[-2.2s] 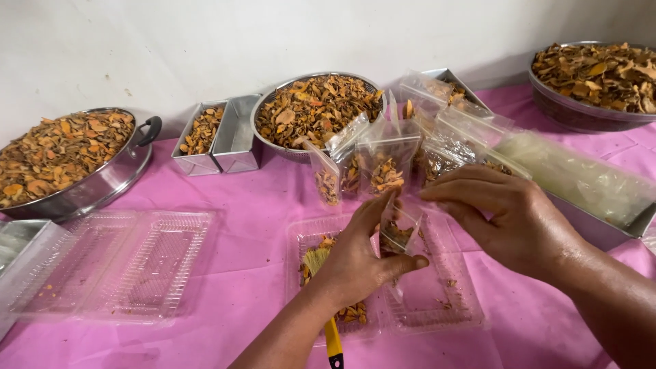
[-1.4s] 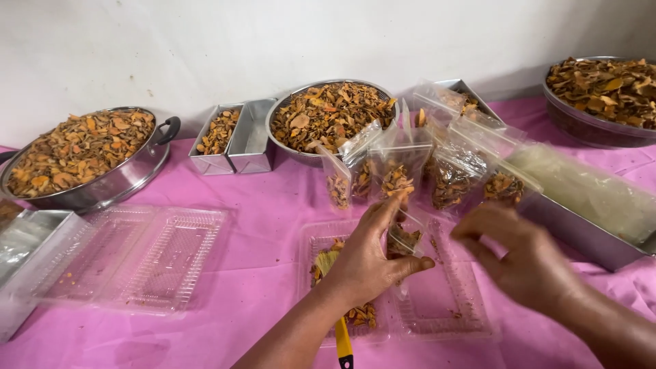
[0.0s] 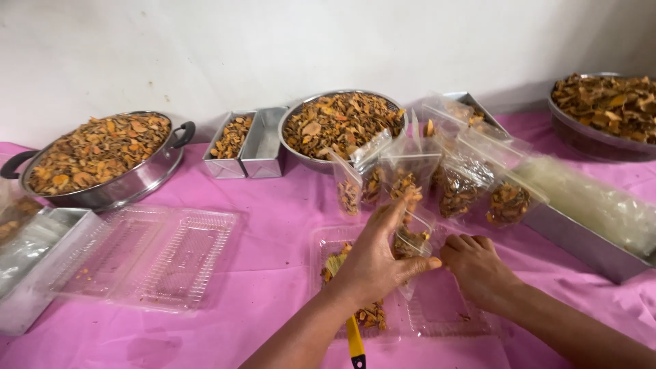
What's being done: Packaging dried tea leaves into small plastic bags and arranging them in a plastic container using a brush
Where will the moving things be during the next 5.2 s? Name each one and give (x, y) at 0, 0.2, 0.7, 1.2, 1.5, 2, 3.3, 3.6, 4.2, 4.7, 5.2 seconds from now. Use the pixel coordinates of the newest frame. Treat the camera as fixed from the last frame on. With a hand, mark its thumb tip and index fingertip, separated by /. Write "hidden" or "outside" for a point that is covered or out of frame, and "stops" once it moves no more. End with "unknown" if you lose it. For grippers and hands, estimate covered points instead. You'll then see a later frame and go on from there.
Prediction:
small clear zip bag of dried leaves: (412, 242) (410, 240) (408, 238) (426, 243) (420, 254) (417, 248) (415, 235) (434, 203) (430, 216) (424, 225) (422, 222)
left hand: (438, 265)/(412, 189) (435, 267)/(410, 191) (431, 256)/(405, 191) (407, 230)/(414, 214) (417, 239)/(422, 229) (410, 231)/(413, 222) (403, 220)/(406, 216) (395, 205)/(398, 195) (414, 201)/(417, 190) (421, 205)/(422, 198) (419, 208)/(417, 198)
right hand: (458, 264)/(443, 270) (458, 219)/(453, 225) (423, 267)/(413, 225) (457, 229)/(431, 218) (460, 253)/(401, 256) (454, 254)/(435, 258) (453, 228)/(443, 219) (441, 181)/(436, 177) (442, 193)/(442, 168) (426, 211)/(424, 214) (427, 210)/(418, 207)

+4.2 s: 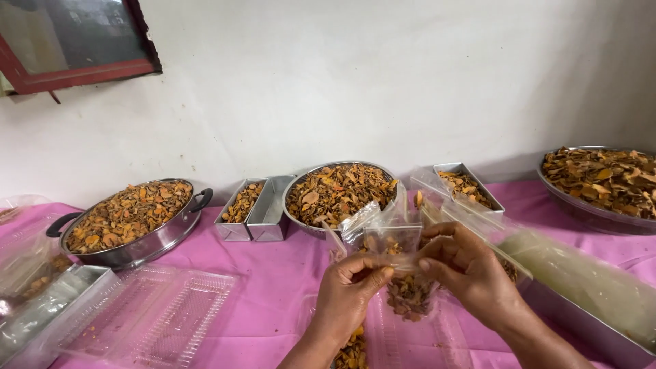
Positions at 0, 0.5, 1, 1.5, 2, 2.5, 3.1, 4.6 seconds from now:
small clear zip bag of dried leaves: (409, 288) (402, 297) (402, 294) (396, 288) (394, 286) (388, 283) (400, 285) (503, 285)
left hand: (393, 273)/(395, 262) (398, 277)/(399, 270) (398, 280)/(397, 270) (386, 275)/(380, 267) (384, 271)/(381, 269) (375, 266)/(376, 257) (376, 271)/(375, 268) (377, 360)/(389, 323)
right hand: (420, 266)/(420, 240) (405, 283)/(404, 286) (405, 283)/(398, 279) (414, 277)/(411, 273) (418, 276)/(417, 270) (426, 271)/(424, 269) (434, 265)/(429, 268) (529, 298)/(530, 296)

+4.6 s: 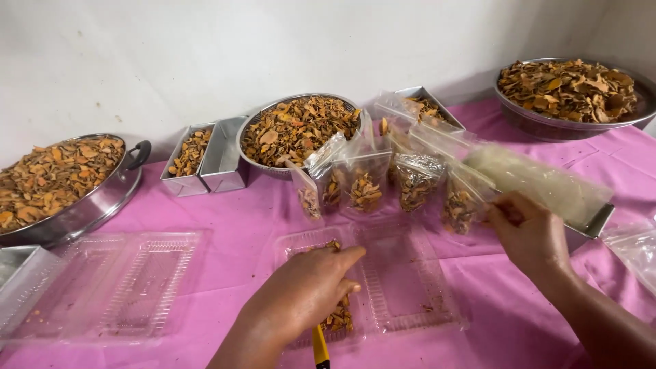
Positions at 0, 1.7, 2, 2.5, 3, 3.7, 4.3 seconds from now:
clear plastic clamshell container with dried leaves: (366, 285) (389, 326) (388, 330) (375, 344) (370, 348) (372, 314) (374, 313)
yellow-handled brush: (317, 330) hidden outside outside (428, 317) (420, 292) (422, 257)
right hand: (487, 211)/(487, 209) (453, 331)/(443, 300) (446, 334)/(433, 296) (382, 258)/(349, 246) (412, 299)/(388, 258) (427, 291)/(414, 284) (422, 255)/(421, 252)

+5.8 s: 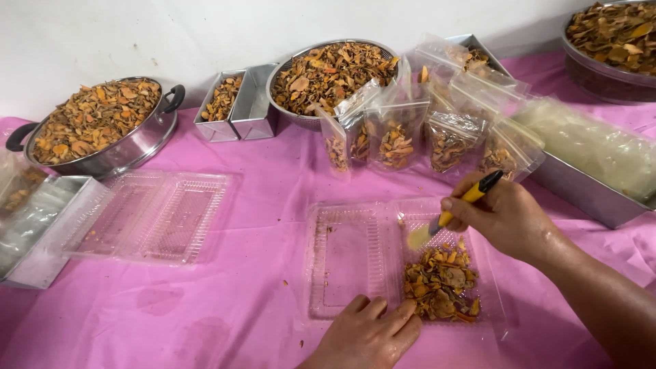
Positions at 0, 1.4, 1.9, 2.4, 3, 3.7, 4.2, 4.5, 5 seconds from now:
clear plastic clamshell container with dried leaves: (398, 262) (392, 265) (396, 260) (395, 260) (396, 260) (392, 257) (390, 258) (389, 257) (394, 245)
yellow-handled brush: (455, 208) (432, 210) (449, 213) (487, 200) (445, 224) (511, 252) (488, 253) (475, 257) (546, 242)
left hand: (405, 330)/(412, 320) (406, 330)/(415, 315) (404, 332)/(415, 314) (402, 333)/(414, 311) (405, 325)/(415, 313) (399, 319)/(409, 310) (404, 321)/(414, 306) (403, 322)/(414, 306) (398, 324)/(414, 288)
right hand: (445, 205)/(443, 212) (426, 215)/(425, 213) (440, 219)/(433, 214) (479, 207)/(466, 202) (404, 228)/(402, 228) (465, 255)/(430, 254) (454, 258)/(423, 260) (444, 265)/(407, 264) (494, 243)/(460, 231)

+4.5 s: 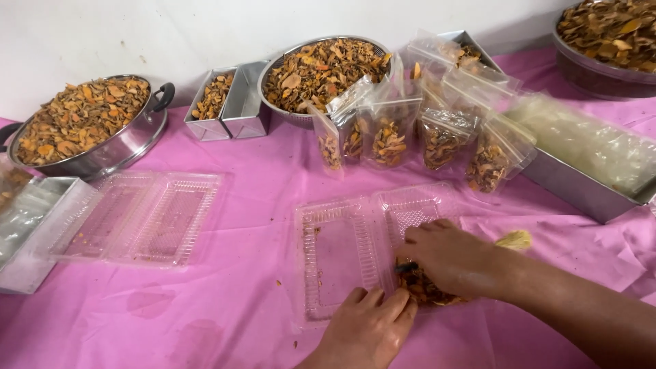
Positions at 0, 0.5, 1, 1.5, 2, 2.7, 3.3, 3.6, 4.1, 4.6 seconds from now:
clear plastic clamshell container with dried leaves: (383, 254) (390, 242) (386, 247) stops
yellow-handled brush: (469, 253) (540, 238) (554, 277) (574, 277) (612, 270) (541, 248) (516, 252) (505, 231) (553, 230) (554, 233)
left hand: (399, 319)/(409, 302) (393, 321)/(409, 285) (379, 304)/(392, 309) (428, 271)/(442, 274) (430, 261)/(441, 237) (414, 247)/(418, 227) (407, 251)/(433, 216) (404, 232)/(428, 212) (397, 206)/(411, 206) (422, 232)/(430, 244)
right hand: (439, 261)/(402, 261) (489, 239)/(455, 227) (503, 273)/(467, 263) (518, 277)/(483, 260) (553, 277)/(519, 240) (577, 262)/(528, 245) (543, 208)/(515, 234) (535, 200)/(502, 221) (580, 206)/(554, 215) (580, 208)/(554, 221)

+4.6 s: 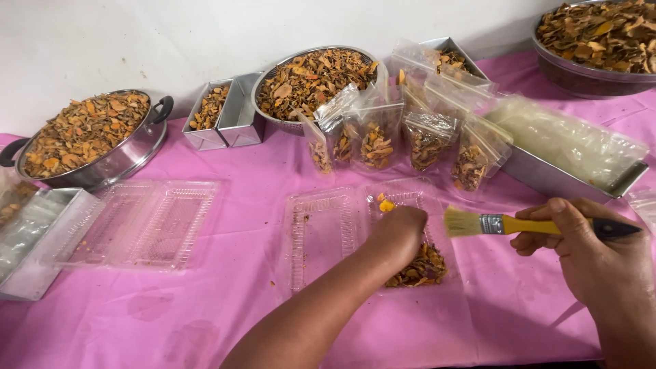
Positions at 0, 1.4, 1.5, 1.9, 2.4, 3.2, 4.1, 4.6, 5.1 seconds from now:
yellow-handled brush: (533, 225) (521, 230) (524, 229) (526, 229) (532, 238) (510, 245) (515, 246) (528, 247) (528, 249)
left hand: (411, 231)/(419, 242) (385, 259)/(400, 260) (391, 253)/(408, 260) (395, 257)/(409, 260) (400, 255)/(415, 262) (411, 243)/(416, 232) (388, 198)/(397, 196) (392, 263)/(401, 269) (386, 257)/(406, 260)
right hand: (555, 201)/(533, 214) (531, 215)/(514, 220) (536, 214)/(519, 223) (540, 213)/(521, 222) (557, 223)/(531, 234) (534, 233)/(501, 243) (535, 227)/(513, 235) (549, 228)/(525, 240) (547, 229)/(524, 243)

